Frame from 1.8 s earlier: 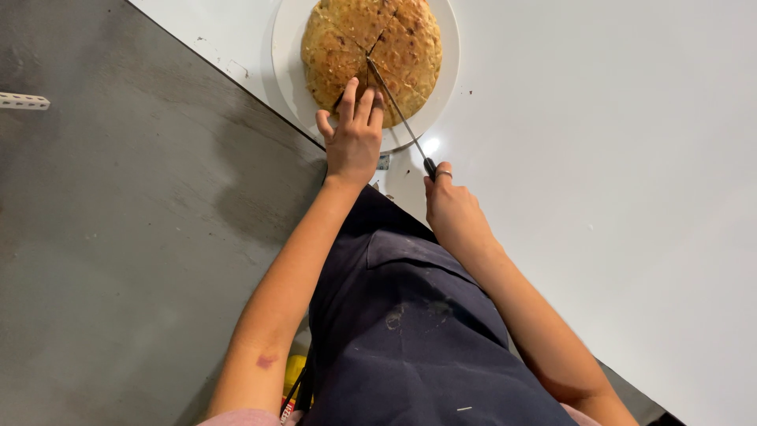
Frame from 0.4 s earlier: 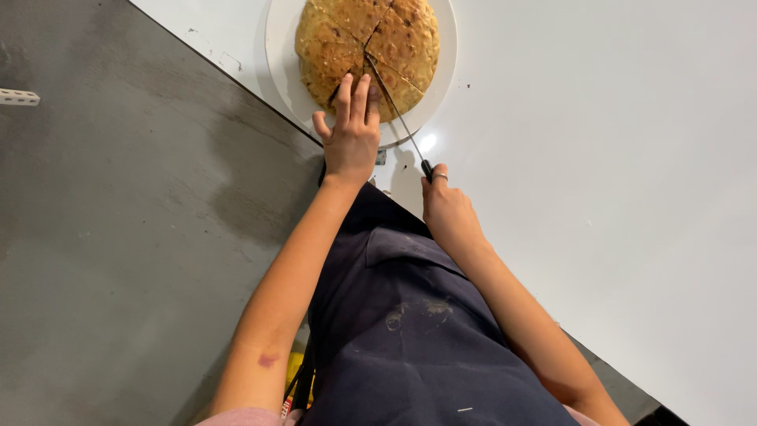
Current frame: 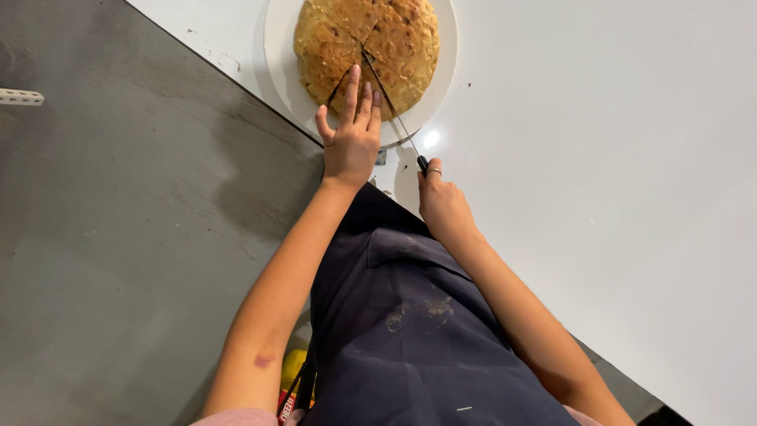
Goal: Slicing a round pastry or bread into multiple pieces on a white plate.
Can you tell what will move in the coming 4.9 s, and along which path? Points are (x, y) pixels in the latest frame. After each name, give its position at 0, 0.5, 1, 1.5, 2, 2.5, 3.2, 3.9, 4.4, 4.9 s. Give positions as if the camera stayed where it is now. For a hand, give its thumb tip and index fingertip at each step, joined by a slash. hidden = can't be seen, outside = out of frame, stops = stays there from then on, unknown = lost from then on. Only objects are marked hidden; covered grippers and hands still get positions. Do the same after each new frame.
serrated bread knife with black handle: (406, 130) (402, 129) (401, 138) (415, 164) (416, 166) (420, 181) (424, 178) (437, 196) (401, 151) (397, 149)
left hand: (366, 112)/(372, 87) (365, 107)/(381, 84) (373, 98)/(366, 76) (377, 125)/(376, 103) (383, 132)/(377, 104) (378, 133)/(371, 104) (379, 131)/(371, 107) (378, 131)/(366, 107) stops
right hand: (420, 178)/(434, 166) (415, 166)/(428, 152) (411, 177)/(421, 178) (432, 214)/(443, 207) (434, 214)/(446, 197) (435, 229)/(442, 232) (445, 232)/(454, 219) (459, 254)/(459, 223) (423, 201)/(427, 171) (421, 214)/(407, 152)

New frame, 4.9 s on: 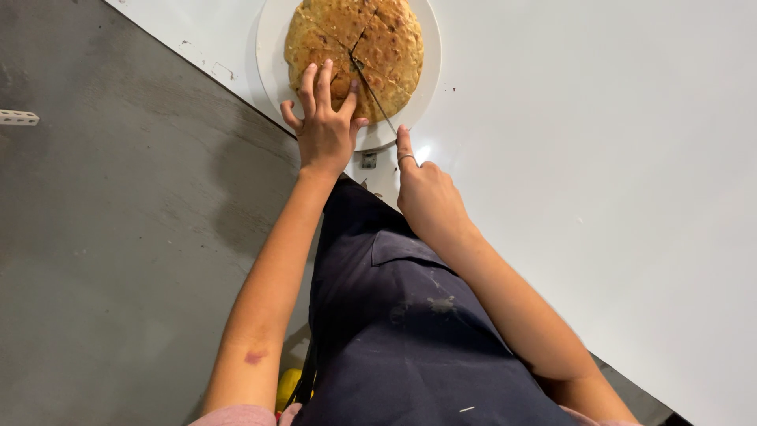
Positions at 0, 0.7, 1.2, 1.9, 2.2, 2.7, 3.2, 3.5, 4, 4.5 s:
serrated bread knife with black handle: (392, 127) (400, 137) (405, 153) (450, 183) (454, 179) (434, 175) (347, 127) (285, 98) (261, 82) (265, 81)
round white plate: (349, 58) (349, 58) (349, 58) (349, 58) (342, 78) (331, 76) (270, 23) outside outside outside
round golden bread: (354, 57) (354, 57) (354, 57) (354, 57) (348, 74) (334, 77) (273, 28) outside outside outside
left hand: (367, 112)/(357, 88) (367, 122)/(356, 83) (358, 123)/(352, 81) (363, 167)/(366, 165) (368, 160)/(383, 162) (320, 162)/(333, 169) (194, 67)/(200, 77) (166, 46)/(177, 62) (218, 47)/(225, 20) (234, 65)/(242, 32)
right hand: (417, 191)/(401, 129) (432, 199)/(410, 142) (442, 224)/(426, 170) (486, 237)/(479, 220) (490, 232)/(480, 220) (461, 229)/(460, 214) (361, 188)/(365, 177) (296, 154)/(303, 149) (260, 140)/(276, 135) (262, 138)/(278, 138)

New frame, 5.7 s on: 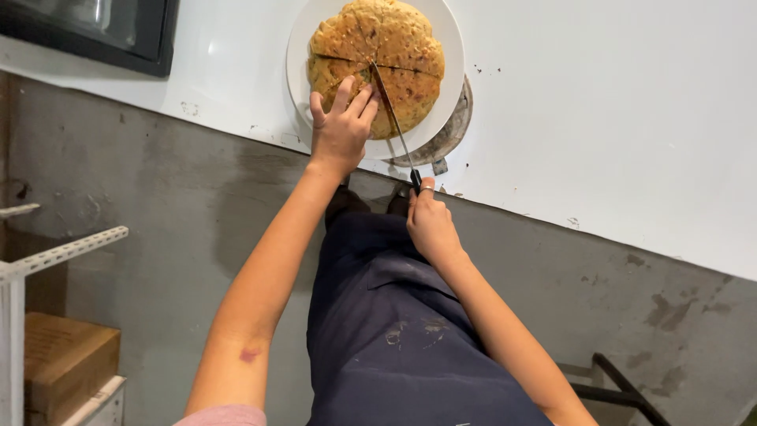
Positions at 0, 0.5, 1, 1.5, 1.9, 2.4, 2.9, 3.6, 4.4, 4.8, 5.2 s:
serrated bread knife with black handle: (406, 149) (393, 149) (389, 149) (386, 146) (391, 152) (389, 152) (387, 152) (383, 154) (383, 159) (384, 170) (389, 168)
left hand: (350, 129)/(372, 102) (347, 130)/(364, 101) (343, 128)/(361, 103) (350, 136)/(359, 103) (351, 135)/(354, 73) (338, 134)/(354, 90) (338, 135)/(356, 92) (343, 143)/(354, 91) (351, 146)/(351, 93) (348, 146)/(349, 95) (345, 147)/(357, 98)
right hand: (411, 196)/(425, 185) (402, 201)/(413, 204) (394, 199)/(406, 203) (393, 194)/(406, 193) (398, 200)/(408, 196) (395, 201)/(405, 199) (394, 200)/(406, 193) (400, 212)/(394, 160) (395, 211)/(389, 163) (397, 231)/(390, 174) (401, 224)/(394, 173)

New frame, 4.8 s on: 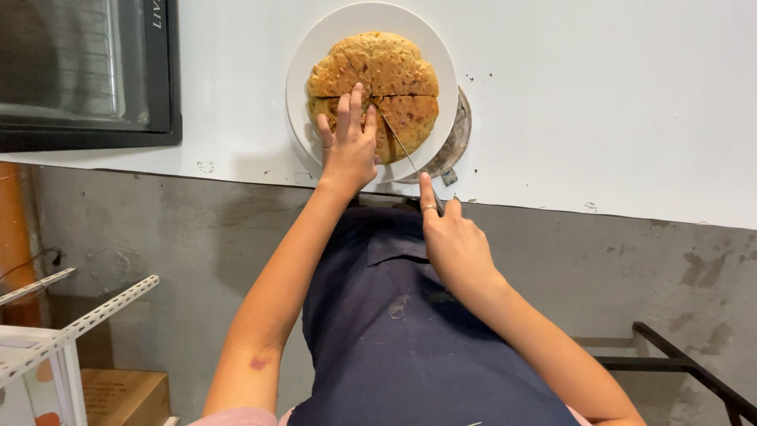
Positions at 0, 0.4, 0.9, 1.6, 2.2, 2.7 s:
serrated bread knife with black handle: (421, 176) (423, 174) (417, 168) (437, 184) (434, 180) (442, 184)
left hand: (376, 161)/(371, 113) (374, 162)/(379, 114) (387, 154)/(385, 118) (370, 158)/(381, 112) (380, 145)/(395, 119) (377, 152)/(398, 118)
right hand: (444, 232)/(428, 179) (444, 225)/(429, 178) (442, 212)/(424, 174) (477, 243)/(449, 198) (467, 228)/(444, 195) (483, 240)/(457, 197)

